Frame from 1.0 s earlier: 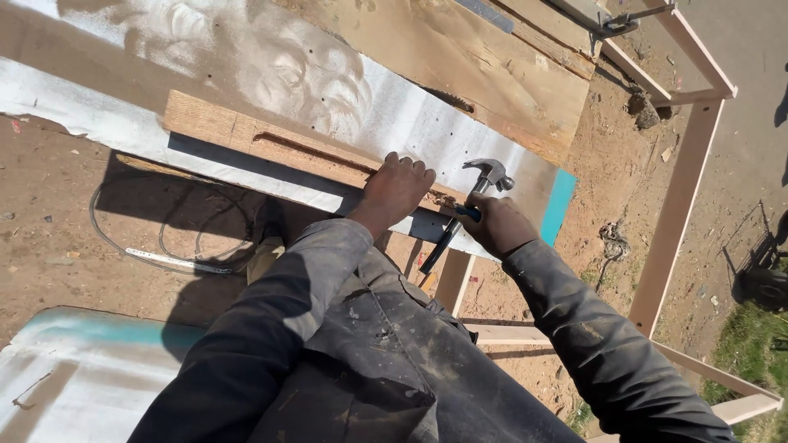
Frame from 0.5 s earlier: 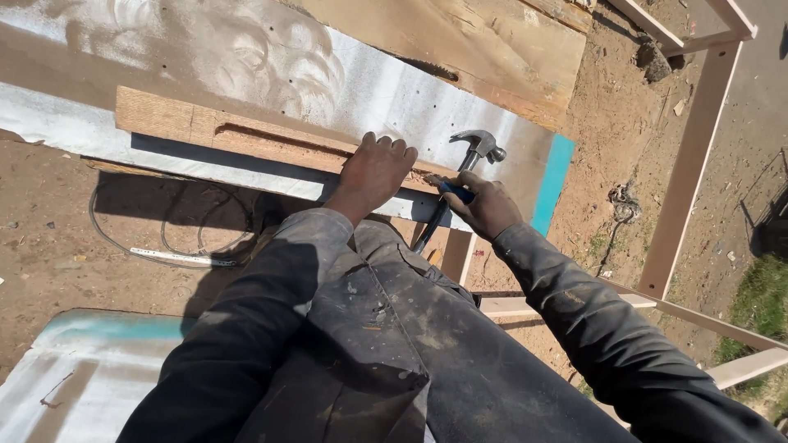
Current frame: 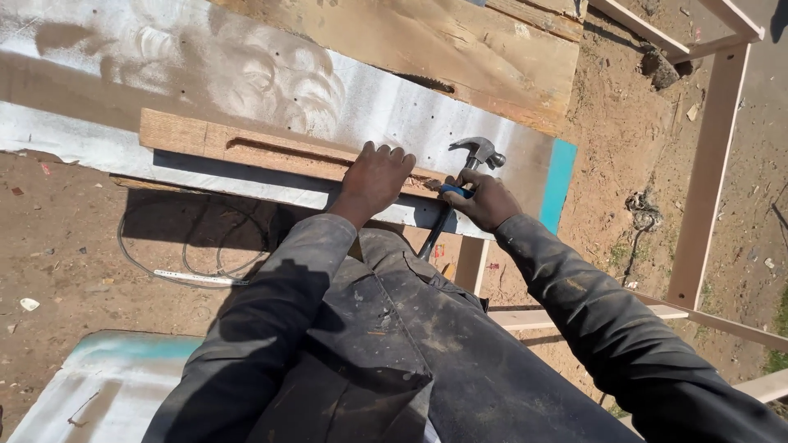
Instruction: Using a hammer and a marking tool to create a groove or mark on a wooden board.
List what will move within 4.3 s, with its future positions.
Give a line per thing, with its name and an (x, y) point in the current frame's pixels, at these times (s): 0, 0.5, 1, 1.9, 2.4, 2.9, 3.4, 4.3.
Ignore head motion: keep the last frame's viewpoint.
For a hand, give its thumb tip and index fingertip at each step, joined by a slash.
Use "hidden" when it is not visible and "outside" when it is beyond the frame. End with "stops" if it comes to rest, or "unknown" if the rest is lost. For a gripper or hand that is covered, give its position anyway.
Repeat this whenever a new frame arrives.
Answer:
grooved wooden board: (295, 156) (300, 154) (314, 161) (309, 157) (313, 157) (316, 159) (355, 216) (368, 141)
blue-handled chisel: (448, 190) (452, 186) (432, 184) (428, 184) (449, 187) (451, 190) (566, 211) (557, 270)
left hand: (393, 175)/(403, 166) (391, 192)/(402, 163) (399, 195)/(407, 167) (422, 194)/(424, 175) (416, 194)/(427, 163) (343, 194)/(334, 144) (365, 186)/(352, 221) (381, 172)/(344, 142)
right hand: (449, 193)/(456, 188) (448, 194)/(457, 185) (434, 187)/(436, 174) (427, 190)/(438, 174) (467, 189)/(473, 178) (477, 197)/(478, 188) (587, 235)/(571, 224) (613, 258)/(577, 244)

